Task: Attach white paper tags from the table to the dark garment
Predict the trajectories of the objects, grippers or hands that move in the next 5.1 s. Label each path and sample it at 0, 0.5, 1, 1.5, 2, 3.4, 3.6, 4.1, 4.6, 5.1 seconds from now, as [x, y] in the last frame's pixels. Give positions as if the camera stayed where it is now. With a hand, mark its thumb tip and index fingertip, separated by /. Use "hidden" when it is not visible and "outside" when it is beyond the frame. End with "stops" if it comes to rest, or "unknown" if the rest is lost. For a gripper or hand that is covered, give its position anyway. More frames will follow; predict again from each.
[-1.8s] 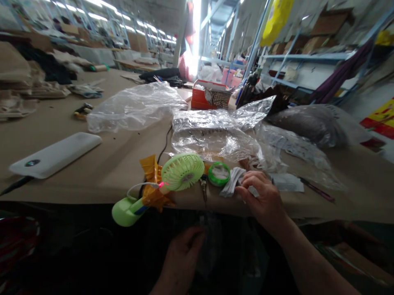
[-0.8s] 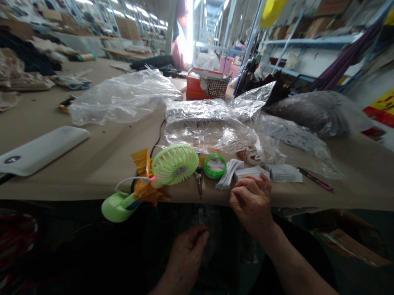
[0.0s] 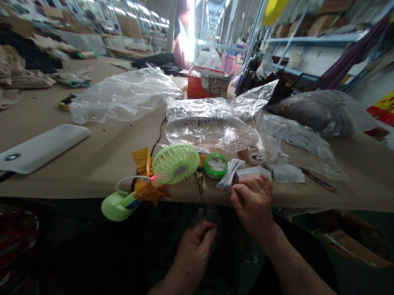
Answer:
white paper tag: [233, 183] [229, 199] [223, 222] [225, 232] [229, 239] [226, 239] [227, 239] [226, 240] [229, 250] [228, 258]
white paper tag: hidden hidden hidden [251, 193] [229, 241] hidden hidden hidden hidden hidden
white paper tag: hidden hidden hidden hidden hidden [256, 202] [245, 218] [226, 242] hidden hidden
left hand: [216, 229]/[221, 235] [230, 210]/[232, 213] [234, 211]/[236, 215] [234, 215]/[234, 218] [238, 219]/[238, 222] [230, 219]/[234, 221] [236, 219]/[238, 220] [236, 223]/[235, 223] [237, 227]/[243, 235] [238, 237]/[244, 251]
right hand: [233, 190]/[232, 193] [237, 207]/[235, 211] [252, 211]/[245, 202] [259, 195]/[254, 194] [238, 246]/[230, 248] [260, 212]/[254, 211] [253, 225]/[248, 226] [235, 251]/[226, 253] [244, 235]/[239, 216] [237, 244]/[224, 223]

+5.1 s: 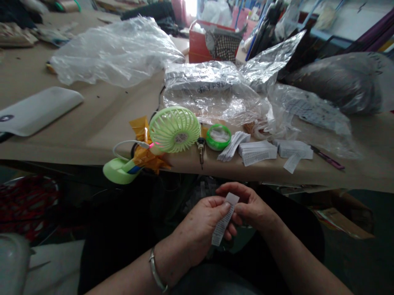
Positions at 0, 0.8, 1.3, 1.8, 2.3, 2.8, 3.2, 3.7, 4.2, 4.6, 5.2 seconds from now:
white paper tag: [225, 220] [216, 214] [205, 185] [202, 176] [202, 174] [202, 174] hidden hidden hidden hidden hidden
left hand: [236, 203]/[240, 215] [225, 196]/[231, 202] [210, 188]/[216, 189] [199, 176]/[205, 180] [198, 174]/[204, 178] [198, 174]/[206, 180] [203, 188]/[207, 185] [205, 193]/[209, 191] [220, 187]/[225, 193] [236, 174]/[238, 174] [236, 175]/[238, 178]
right hand: [235, 209]/[223, 192] [227, 192]/[226, 195] [210, 183]/[212, 189] [205, 176]/[205, 180] [206, 173]/[205, 177] [205, 174]/[204, 175] [233, 164]/[236, 166] [233, 160]/[234, 168] [237, 172]/[238, 182] [236, 173]/[234, 177] [242, 169]/[237, 173]

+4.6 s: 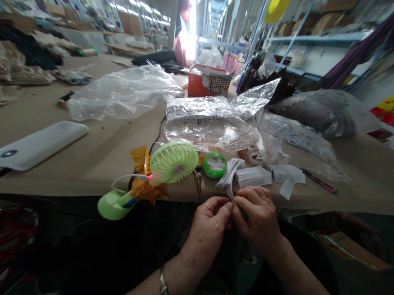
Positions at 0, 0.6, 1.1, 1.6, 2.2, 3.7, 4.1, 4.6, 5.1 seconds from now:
white paper tag: [230, 188] [233, 189] [224, 217] [225, 228] [229, 231] [218, 236] [219, 245] [227, 266] [221, 259]
white paper tag: hidden hidden hidden [247, 192] [228, 233] hidden hidden hidden hidden
white paper tag: [287, 188] [287, 188] [287, 188] [287, 188] [287, 188] [219, 237] hidden hidden hidden
left hand: [234, 205]/[237, 204] [234, 205]/[236, 208] [231, 211]/[232, 212] [230, 214]/[233, 217] [236, 216]/[238, 218] [225, 218]/[225, 224] [227, 227]/[234, 235] [239, 249]/[242, 266] [229, 241]/[234, 255]
right hand: [235, 203]/[233, 207] [239, 199]/[236, 203] [239, 236]/[230, 230] [255, 197]/[250, 191] [238, 239]/[230, 242] [227, 253]/[215, 248] [236, 235]/[231, 216] [237, 257]/[223, 245] [230, 240]/[222, 219]

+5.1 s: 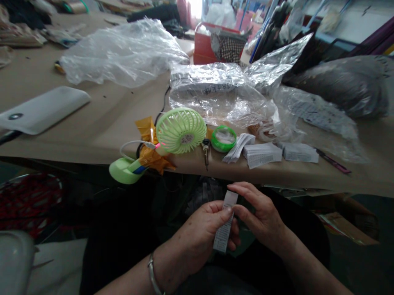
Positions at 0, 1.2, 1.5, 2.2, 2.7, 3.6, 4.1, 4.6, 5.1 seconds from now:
white paper tag: [225, 221] [218, 221] [213, 210] [207, 179] [207, 176] hidden hidden hidden hidden
white paper tag: hidden hidden hidden hidden hidden hidden [237, 153] [235, 169] [231, 185]
left hand: [234, 208]/[238, 219] [229, 205]/[233, 212] [223, 200]/[227, 209] [205, 177]/[210, 181] [204, 174]/[209, 179] [207, 194]/[210, 193] [209, 197]/[212, 197] [229, 188]/[232, 191] [245, 176]/[243, 180]
right hand: [235, 207]/[228, 189] [226, 197]/[228, 201] [219, 192]/[223, 200] [211, 175]/[212, 180] [211, 172]/[211, 177] [235, 162]/[238, 162] [239, 161]/[236, 164] [239, 179]/[241, 187] [240, 203]/[240, 212]

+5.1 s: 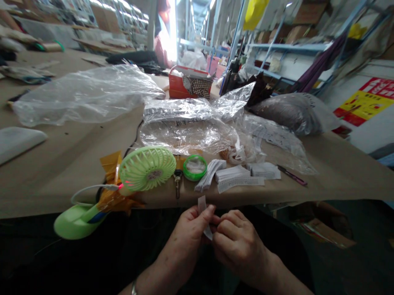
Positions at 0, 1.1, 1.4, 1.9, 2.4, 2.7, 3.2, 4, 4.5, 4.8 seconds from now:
white paper tag: [205, 218] [212, 247] [207, 249] [209, 250] [211, 251] [201, 254] [197, 254] [200, 273] [199, 276] [195, 270]
white paper tag: [241, 182] [210, 248] [202, 254] hidden hidden hidden hidden hidden hidden hidden
white paper tag: hidden hidden hidden hidden [259, 204] [201, 259] [197, 259] hidden hidden hidden
left hand: [216, 206]/[217, 210] [220, 227]/[223, 226] [216, 223]/[219, 229] [218, 227]/[219, 231] [219, 229]/[224, 232] [211, 233]/[214, 229] [210, 235]/[212, 233] [213, 248]/[217, 259] [214, 250]/[216, 273] [208, 245]/[214, 259]
right hand: [214, 238]/[216, 248] [222, 247]/[216, 251] [214, 255]/[208, 260] [257, 195]/[266, 174] [263, 210]/[258, 207] [207, 259]/[200, 265] [207, 262]/[197, 265] [211, 251]/[199, 229] [207, 257]/[195, 239] [206, 255]/[199, 233]

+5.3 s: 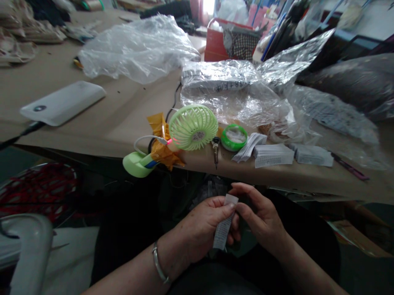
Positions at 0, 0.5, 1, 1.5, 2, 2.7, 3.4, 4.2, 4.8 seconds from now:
white paper tag: [225, 221] [222, 229] [218, 219] [215, 206] [215, 181] [216, 174] hidden hidden hidden
left hand: [240, 204]/[241, 218] [243, 215]/[238, 231] [232, 204]/[231, 220] [226, 200]/[230, 209] [213, 178]/[219, 183] [211, 172]/[218, 176] [210, 182]/[215, 187] [214, 194]/[218, 194] [217, 194]/[220, 195]
right hand: [237, 205]/[233, 188] [238, 227]/[223, 214] [228, 206]/[224, 192] [222, 192]/[225, 198] [219, 177]/[220, 183] [219, 171]/[218, 176] [229, 180]/[224, 173] [248, 161]/[252, 155] [251, 158]/[250, 164]

